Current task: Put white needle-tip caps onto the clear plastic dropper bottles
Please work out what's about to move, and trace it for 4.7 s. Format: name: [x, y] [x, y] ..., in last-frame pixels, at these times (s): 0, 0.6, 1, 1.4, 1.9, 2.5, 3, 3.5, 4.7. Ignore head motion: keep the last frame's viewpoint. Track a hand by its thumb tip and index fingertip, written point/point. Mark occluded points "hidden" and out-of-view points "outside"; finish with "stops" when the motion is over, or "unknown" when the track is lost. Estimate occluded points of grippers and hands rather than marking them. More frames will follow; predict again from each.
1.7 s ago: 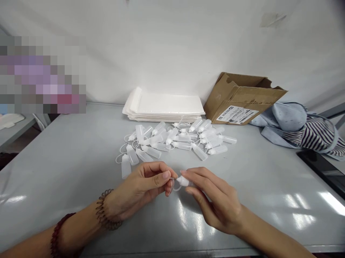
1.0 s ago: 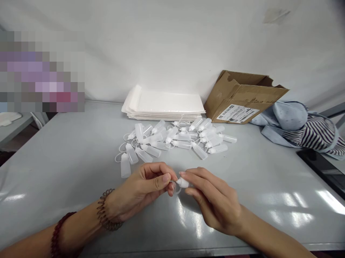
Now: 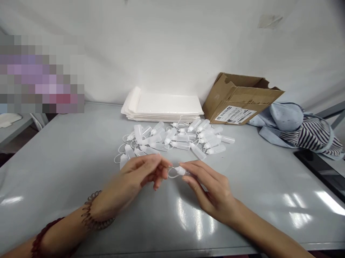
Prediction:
clear dropper bottle with white cap: [184, 172] [152, 141] stops
clear dropper bottle with white cap: [198, 151] [198, 151] [198, 154] [180, 168] [178, 181] [176, 184] [177, 182] [179, 180] [177, 176]
left hand: [163, 157]/[172, 171] [139, 135]/[142, 133] [146, 144]/[149, 144] [164, 158]/[170, 154] [159, 155]/[164, 154] [162, 164]/[169, 166] [162, 163]/[169, 166] [163, 163]/[169, 167] [176, 184]/[174, 154]
right hand: [187, 179]/[178, 167] [199, 153]/[199, 147] [200, 155]/[197, 153] [188, 176]/[178, 163] [184, 183]/[171, 172] [184, 188]/[170, 175] [184, 186]/[172, 175] [186, 186]/[174, 176] [178, 178]/[175, 170]

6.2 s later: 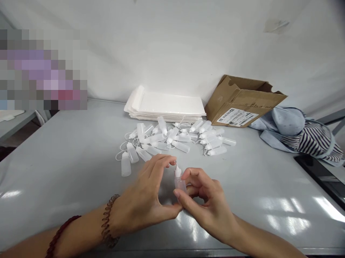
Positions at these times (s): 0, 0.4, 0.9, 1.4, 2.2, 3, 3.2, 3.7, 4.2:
clear dropper bottle with white cap: [180, 183] [180, 184] [180, 185] [178, 182] [164, 153] stops
clear dropper bottle with white cap: [217, 150] [217, 150] [217, 150] [217, 150] [217, 156] [200, 171] [197, 171] [188, 180] [185, 184]
clear dropper bottle with white cap: [214, 143] [214, 143] [214, 143] [214, 143] [216, 146] [208, 155] [206, 158] [198, 167] [198, 167]
left hand: [177, 195]/[179, 162] [175, 196]/[177, 164] [174, 195]/[178, 165] [175, 193]/[175, 162] [154, 152]/[156, 134] [171, 173]/[178, 170] [169, 168]/[175, 172] [170, 170]/[177, 174] [173, 174]/[170, 176]
right hand: [177, 191]/[182, 182] [178, 194]/[182, 183] [177, 194]/[180, 184] [178, 187]/[181, 179] [221, 158]/[213, 155] [195, 179]/[191, 180] [193, 176]/[192, 182] [186, 179]/[195, 194] [185, 184]/[190, 198]

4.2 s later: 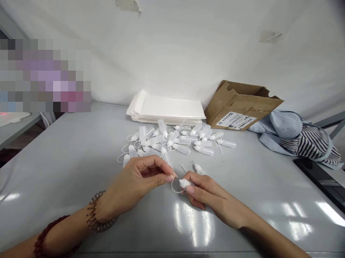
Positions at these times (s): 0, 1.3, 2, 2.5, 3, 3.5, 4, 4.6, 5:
clear dropper bottle with white cap: [187, 185] [187, 185] [186, 187] [186, 187] [186, 187] [187, 188] [187, 185] [188, 178] [187, 180]
left hand: [174, 176]/[171, 178] [175, 177]/[169, 179] [173, 179]/[169, 183] [176, 180]/[167, 177] [176, 180]/[166, 178] [174, 181]/[168, 185] [174, 180]/[177, 173] [170, 175]/[181, 173] [171, 178]/[182, 176]
right hand: [186, 185]/[191, 199] [186, 185]/[190, 199] [184, 187]/[190, 200] [186, 187]/[190, 201] [186, 187]/[189, 200] [184, 186]/[190, 201] [185, 186]/[190, 199] [186, 179]/[188, 192] [185, 181]/[187, 194]

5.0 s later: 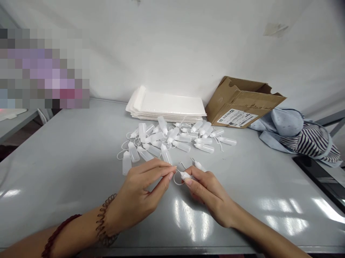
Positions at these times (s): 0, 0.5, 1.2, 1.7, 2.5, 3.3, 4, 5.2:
clear dropper bottle with white cap: [187, 177] [188, 176] [165, 146] [159, 141] [162, 143] stops
clear dropper bottle with white cap: [199, 166] [199, 166] [201, 164] [202, 163] [193, 177] stops
left hand: [171, 174]/[183, 173] [172, 174]/[183, 174] [154, 141]/[153, 147] [145, 135]/[145, 129] [171, 165]/[177, 159] [173, 164]/[175, 169] [177, 170]/[176, 183] [178, 170]/[176, 183]
right hand: [185, 178]/[187, 190] [186, 179]/[187, 191] [200, 165]/[197, 165] [197, 170]/[200, 163] [186, 180]/[189, 173] [187, 185]/[188, 176] stops

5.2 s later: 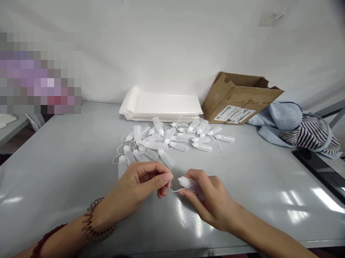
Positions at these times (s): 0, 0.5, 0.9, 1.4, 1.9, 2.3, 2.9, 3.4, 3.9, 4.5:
clear dropper bottle with white cap: [189, 183] [190, 184] [186, 184] [185, 185] [187, 179] [187, 180] [186, 182] [187, 180] [172, 166] [158, 144]
left hand: [174, 173]/[173, 188] [173, 174]/[173, 188] [172, 175]/[171, 187] [172, 177]/[175, 186] [170, 176]/[178, 176] [172, 179]/[183, 179] [172, 180]/[181, 186] [170, 175]/[176, 176] [161, 160]/[160, 168] [143, 140]/[146, 143]
right hand: [184, 190]/[186, 180] [184, 191]/[185, 181] [183, 190]/[180, 181] [181, 192]/[178, 182] [184, 186]/[180, 177] [183, 186]/[181, 177] [182, 189]/[179, 180] [182, 188]/[181, 179] [196, 161]/[196, 152] [204, 151]/[200, 145]

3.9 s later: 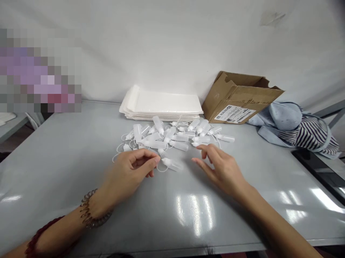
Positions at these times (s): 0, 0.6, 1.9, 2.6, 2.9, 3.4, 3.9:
clear dropper bottle with white cap: [172, 165] [158, 143] stops
clear dropper bottle with white cap: [201, 146] [201, 146] [193, 161] [187, 170] [185, 172] stops
left hand: [161, 159]/[160, 167] [143, 138]/[146, 142] [171, 173]/[173, 183] [167, 168]/[170, 179] [166, 166]/[169, 178] [167, 169]/[168, 179] [168, 173]/[171, 182]
right hand: [195, 160]/[196, 151] [203, 150]/[200, 145] [198, 159]/[193, 159] [192, 163]/[186, 168] [190, 166]/[184, 170] [188, 169]/[183, 172] [190, 168]/[186, 173]

